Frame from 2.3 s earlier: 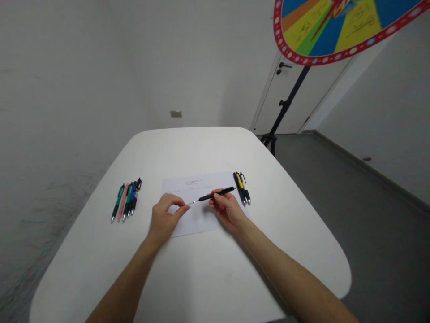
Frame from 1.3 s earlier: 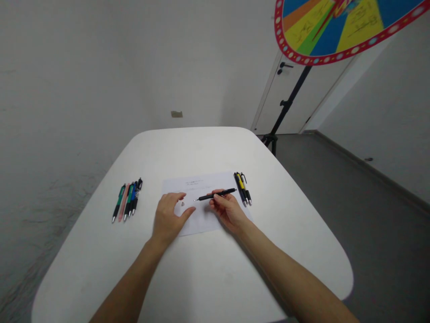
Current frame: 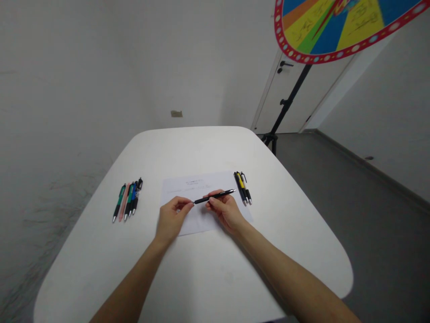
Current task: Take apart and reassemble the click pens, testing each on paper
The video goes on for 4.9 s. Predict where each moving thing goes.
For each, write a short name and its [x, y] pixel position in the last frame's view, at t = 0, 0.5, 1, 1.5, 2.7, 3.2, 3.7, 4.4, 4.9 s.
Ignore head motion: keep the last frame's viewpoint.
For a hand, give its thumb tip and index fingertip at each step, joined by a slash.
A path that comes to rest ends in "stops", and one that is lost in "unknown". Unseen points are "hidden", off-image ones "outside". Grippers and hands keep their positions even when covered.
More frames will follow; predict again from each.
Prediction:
black click pen: [214, 196] [214, 198] [214, 200] [213, 200] [213, 200] [213, 200] [213, 200] [236, 191] [244, 190]
left hand: [192, 203]/[190, 203] [192, 206]/[191, 206] [193, 211]/[200, 212] [196, 207]/[192, 197] [192, 205]/[194, 211] [193, 206]/[194, 213] [193, 207]/[195, 212] [197, 213]/[197, 203] [198, 216]/[197, 202]
right hand: [209, 199]/[211, 195] [207, 200]/[210, 199] [207, 198]/[212, 202] [209, 198]/[211, 201] [207, 200]/[209, 202] [207, 199]/[209, 202] [207, 199]/[210, 201] [240, 180]/[238, 188] [265, 175]/[251, 196]

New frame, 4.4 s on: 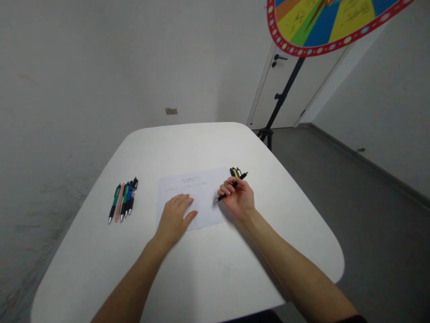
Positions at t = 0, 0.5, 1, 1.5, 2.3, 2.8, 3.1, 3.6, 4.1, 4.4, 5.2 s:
black click pen: [232, 187] [239, 186] [241, 188] [229, 176] [228, 177] [235, 178] [256, 170] [254, 173] [231, 187] hidden hidden
right hand: [235, 176]/[233, 184] [260, 170]/[246, 191] [241, 172]/[235, 178] [215, 177]/[218, 179] [217, 179]/[220, 182] [224, 169]/[224, 179] [260, 158]/[245, 169] [266, 160]/[247, 173] [232, 183]/[229, 179] [226, 189]/[225, 187] [230, 185]/[228, 182]

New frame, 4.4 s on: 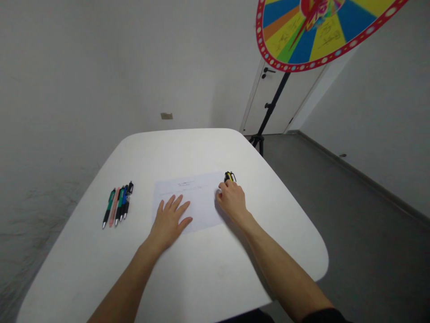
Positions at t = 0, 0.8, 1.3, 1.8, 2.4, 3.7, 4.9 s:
clear and black click pen: [128, 199] [128, 199] [128, 196] [141, 193] [202, 202] [207, 201] [207, 201]
left hand: [189, 217]/[189, 203] [177, 209]/[175, 201] [132, 201]/[125, 203] [140, 198]/[137, 201] [190, 210]/[187, 206] [186, 207]/[188, 213] [185, 208]/[187, 208]
right hand: [221, 192]/[220, 190] [224, 188]/[222, 186] [217, 191]/[216, 190] [213, 193]/[212, 193] [198, 202]/[199, 203] stops

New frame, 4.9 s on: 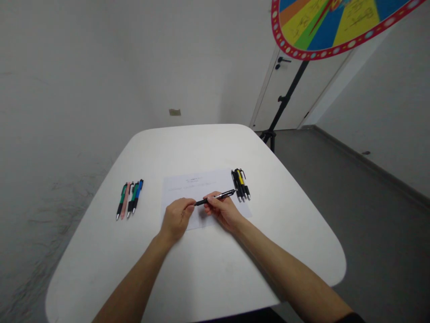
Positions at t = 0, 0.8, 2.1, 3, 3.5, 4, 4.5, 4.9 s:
clear and black click pen: [215, 198] [215, 198] [219, 195] [221, 194] [220, 196] [223, 193] stops
small pen spring: hidden hidden hidden hidden [196, 202] [187, 200] stops
black rubber pen grip: [201, 203] [201, 201] [205, 199] [207, 197] [205, 199] [208, 196] stops
left hand: [193, 204]/[195, 204] [196, 206]/[196, 199] [192, 202]/[193, 202] [182, 202]/[187, 198] [194, 204]/[195, 204] [186, 201]/[185, 204] stops
right hand: [208, 197]/[206, 199] [206, 202]/[208, 198] [210, 197]/[211, 196] [211, 194]/[213, 194] [209, 197]/[210, 196] [213, 193]/[214, 192] stops

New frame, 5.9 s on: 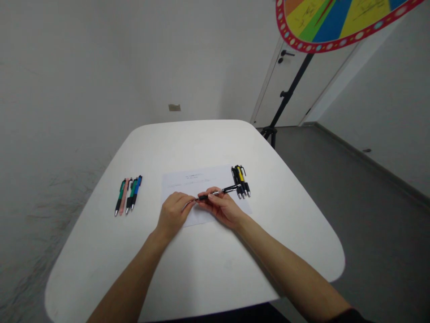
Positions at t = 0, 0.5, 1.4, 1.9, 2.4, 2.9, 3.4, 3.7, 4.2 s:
thin ink refill: [194, 200] [191, 200] [174, 188] [191, 192] [189, 193] [192, 192] stops
black rubber pen grip: [204, 197] [204, 196] [211, 189] [211, 189] [210, 190] [209, 192] [206, 198] [206, 198] [203, 201]
left hand: [194, 201]/[195, 201] [190, 199]/[191, 202] [168, 190]/[169, 191] [184, 201]/[181, 206] [187, 204]/[185, 209] [193, 201]/[189, 206] [194, 204]/[192, 206] [197, 207]/[194, 208] [197, 204]/[198, 199]
right hand: [208, 195]/[208, 193] [208, 195]/[209, 192] [216, 187]/[217, 187] [215, 187]/[216, 187] [214, 188]/[215, 187] [209, 191]/[212, 189] [205, 200]/[204, 196] [203, 199]/[205, 199] [204, 199]/[207, 192]

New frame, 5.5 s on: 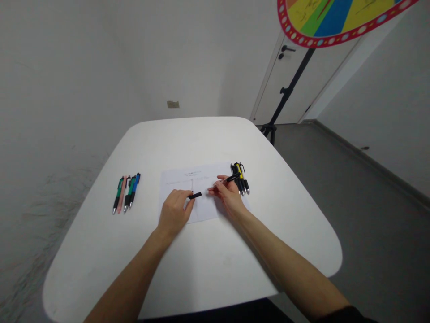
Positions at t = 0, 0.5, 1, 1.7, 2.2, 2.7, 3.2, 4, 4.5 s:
clear and black click pen: [225, 182] [213, 181] [207, 189] [204, 187] [204, 188] [206, 187] [207, 190] [204, 187] [205, 186]
left hand: [192, 198]/[193, 196] [201, 202]/[200, 204] [201, 202]/[201, 199] [180, 197]/[181, 191] [180, 194]/[181, 195] [178, 193]/[179, 190] [181, 195]/[187, 189] [197, 206]/[202, 198] [201, 208]/[204, 198]
right hand: [215, 181]/[219, 177] [209, 189]/[210, 177] [208, 196]/[205, 187] [197, 203]/[198, 191] [203, 199]/[201, 190] [208, 191]/[205, 185] [214, 190]/[209, 185] [207, 198]/[203, 193] [208, 197]/[203, 191]

